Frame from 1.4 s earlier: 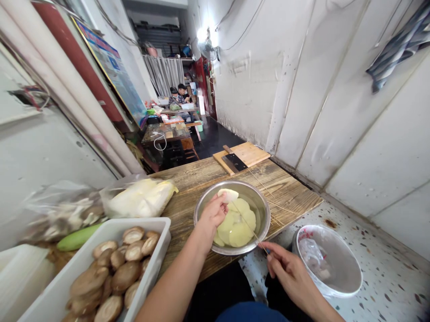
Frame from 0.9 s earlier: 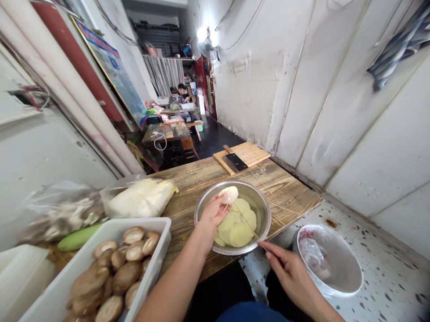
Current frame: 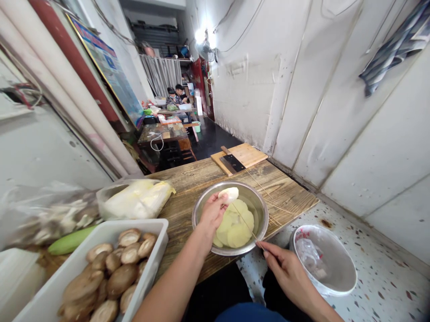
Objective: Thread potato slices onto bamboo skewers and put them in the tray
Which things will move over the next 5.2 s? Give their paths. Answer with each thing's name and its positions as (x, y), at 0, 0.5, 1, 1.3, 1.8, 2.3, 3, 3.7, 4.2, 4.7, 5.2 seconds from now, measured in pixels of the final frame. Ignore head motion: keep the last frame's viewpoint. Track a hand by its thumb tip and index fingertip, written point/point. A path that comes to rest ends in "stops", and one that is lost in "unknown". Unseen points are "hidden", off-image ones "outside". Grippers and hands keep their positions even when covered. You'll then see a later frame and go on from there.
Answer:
bamboo skewer: (245, 223) (244, 223) (245, 223) (245, 222) (245, 220) (247, 221) (246, 218) (246, 211) (256, 205) (266, 199) (250, 221)
potato slice: (229, 194) (229, 193) (229, 194) (230, 193) (232, 195) (233, 196) (233, 193) (246, 208) (257, 209) (270, 211) (257, 231)
left hand: (229, 194)/(224, 193) (228, 193)/(223, 193) (229, 193)/(224, 192) (231, 194)/(225, 193) (228, 192)/(224, 192) (227, 193)/(225, 192) (227, 188)/(229, 188) (243, 202)/(245, 203) unknown
right hand: (263, 251)/(254, 242) (264, 252)/(254, 243) (263, 249)/(255, 242) (261, 247)/(251, 239) (262, 250)/(253, 239) (263, 250)/(255, 239) (260, 245)/(252, 234) (259, 238)/(252, 228) unknown

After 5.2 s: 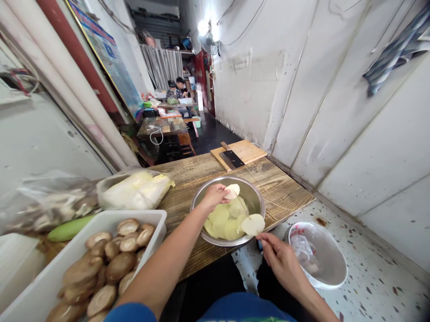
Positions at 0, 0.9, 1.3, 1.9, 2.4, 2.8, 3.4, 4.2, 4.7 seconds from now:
bamboo skewer: (247, 215) (245, 213) (245, 212) (243, 209) (242, 208) (243, 205) (243, 202) (241, 205) (240, 201)
potato slice: (253, 224) (252, 225) (252, 223) (249, 218) (249, 220) (250, 216) (249, 211) (247, 216) (246, 211)
potato slice: (232, 191) (232, 187) (234, 187) (232, 187) (232, 188) (232, 185) (232, 181) (231, 185) (232, 181)
left hand: (233, 190)/(228, 191) (231, 185)/(231, 186) (232, 187)/(232, 189) (229, 185)/(228, 186) (229, 186)/(230, 186) (228, 184)/(228, 182) (227, 179)/(228, 177) stops
right hand: (262, 239)/(255, 240) (260, 239)/(252, 239) (259, 237)/(251, 236) (257, 235)/(250, 229) (258, 240)/(251, 231) (259, 235)/(252, 226) (257, 231)/(252, 222) (254, 237)/(249, 226) (253, 228)/(247, 222)

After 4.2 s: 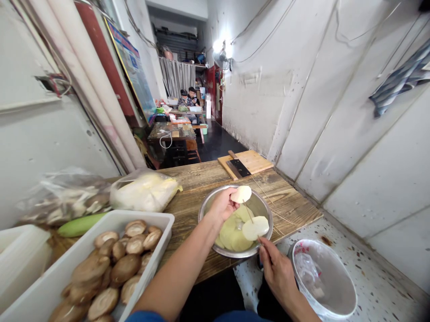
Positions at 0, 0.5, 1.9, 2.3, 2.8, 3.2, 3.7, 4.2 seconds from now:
bamboo skewer: (250, 216) (250, 211) (244, 214) (248, 214) (265, 203) (275, 202) (265, 217) (266, 221)
potato slice: (255, 227) (255, 222) (247, 224) (249, 218) (267, 210) (278, 212) (270, 227) (270, 230)
potato slice: (241, 194) (242, 190) (237, 193) (242, 198) (262, 192) (272, 195) (262, 210) (261, 212)
left hand: (237, 190)/(238, 190) (238, 188)/(239, 188) (234, 185)/(243, 186) (238, 188)/(249, 189) (250, 203)/(254, 201) (241, 249)/(248, 236) (246, 203)/(242, 200) (236, 196)/(237, 191)
right hand: (263, 250)/(258, 238) (262, 240)/(255, 234) (256, 242)/(247, 237) (256, 235)/(248, 230) (271, 230)/(264, 224) (284, 231)/(276, 227) (279, 245)/(270, 242) (279, 246)/(271, 244)

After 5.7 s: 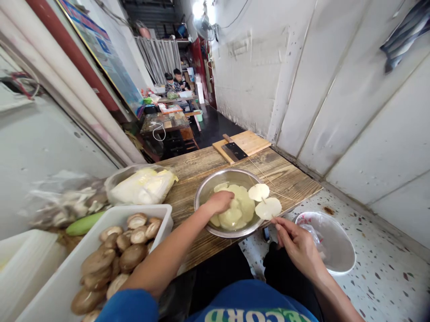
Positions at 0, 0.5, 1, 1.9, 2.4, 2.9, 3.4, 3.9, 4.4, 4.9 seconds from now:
bamboo skewer: (264, 200) (273, 197) (268, 197) (250, 206) (250, 206) (246, 207) stops
potato slice: (268, 208) (277, 204) (274, 205) (255, 214) (255, 215) (251, 214) stops
potato slice: (259, 192) (269, 188) (264, 189) (245, 200) (245, 200) (242, 200) stops
potato slice: hidden (224, 182) (231, 186) (232, 180) (232, 179) (231, 180) (233, 179) (234, 181) (234, 183) (231, 185)
left hand: (229, 206)/(232, 203) (226, 185)/(227, 185) (231, 184)/(233, 185) (232, 179)/(231, 179) (233, 179)/(231, 180) (229, 180)/(230, 182) (233, 181)/(234, 183) (234, 179)/(232, 183) (231, 180)/(231, 182) (229, 183)/(228, 185)
right hand: (277, 224)/(270, 222) (285, 222)/(279, 218) (281, 222)/(275, 219) (265, 228)/(257, 226) (265, 228)/(256, 228) (261, 228)/(252, 228) (261, 227)/(251, 226) (262, 229)/(254, 225) stops

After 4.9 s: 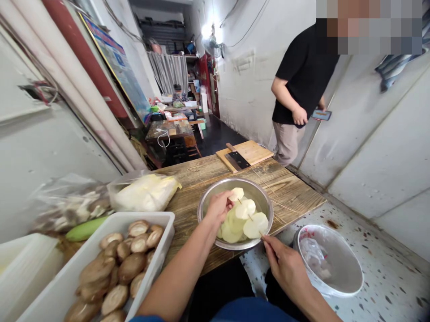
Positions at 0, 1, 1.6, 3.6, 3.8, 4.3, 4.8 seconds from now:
potato slice: (256, 225) (256, 221) (252, 217) hidden hidden hidden hidden
potato slice: (245, 209) (246, 205) (242, 200) hidden hidden hidden hidden
bamboo skewer: hidden hidden hidden (268, 186) (266, 184) (266, 184) (258, 227)
left hand: (234, 192)/(233, 194) (235, 191)/(232, 192) (232, 188)/(236, 186) (184, 218)/(183, 206) (237, 226)/(244, 214) (238, 210)/(236, 206) (225, 188)/(222, 188)
right hand: (267, 245)/(260, 238) (265, 239)/(262, 244) (259, 234)/(257, 239) (277, 204)/(278, 203) (273, 206)/(274, 200) (274, 201)/(275, 197) (271, 244)/(261, 234)

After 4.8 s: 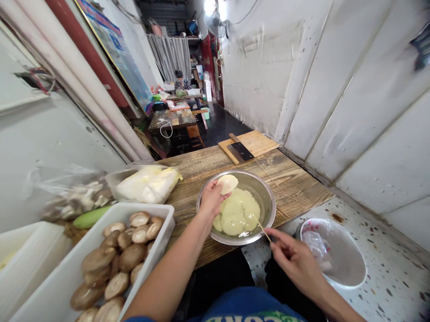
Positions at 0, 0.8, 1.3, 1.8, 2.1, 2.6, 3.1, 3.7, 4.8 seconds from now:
bamboo skewer: (259, 224) (248, 219) (245, 211) (248, 215) (250, 212) (248, 210) (246, 208) (244, 199) (258, 196)
potato slice: (227, 184) (230, 183) (237, 183) (235, 186) (238, 187) (239, 188) (239, 188) (241, 188) (265, 207)
left hand: (225, 181)/(223, 181) (226, 181)/(224, 181) (232, 183)/(232, 183) (231, 182)/(229, 184) (232, 182)/(232, 181) (233, 184)/(234, 182) (233, 184)/(233, 181) (236, 184)/(235, 184) (240, 221)/(238, 214)
right hand: (271, 242)/(262, 231) (265, 241)/(254, 231) (263, 238)/(254, 229) (264, 236)/(256, 229) (263, 237)/(257, 232) (261, 236)/(253, 225) (257, 234)/(250, 224) (255, 219)/(250, 215) (272, 224)/(266, 227)

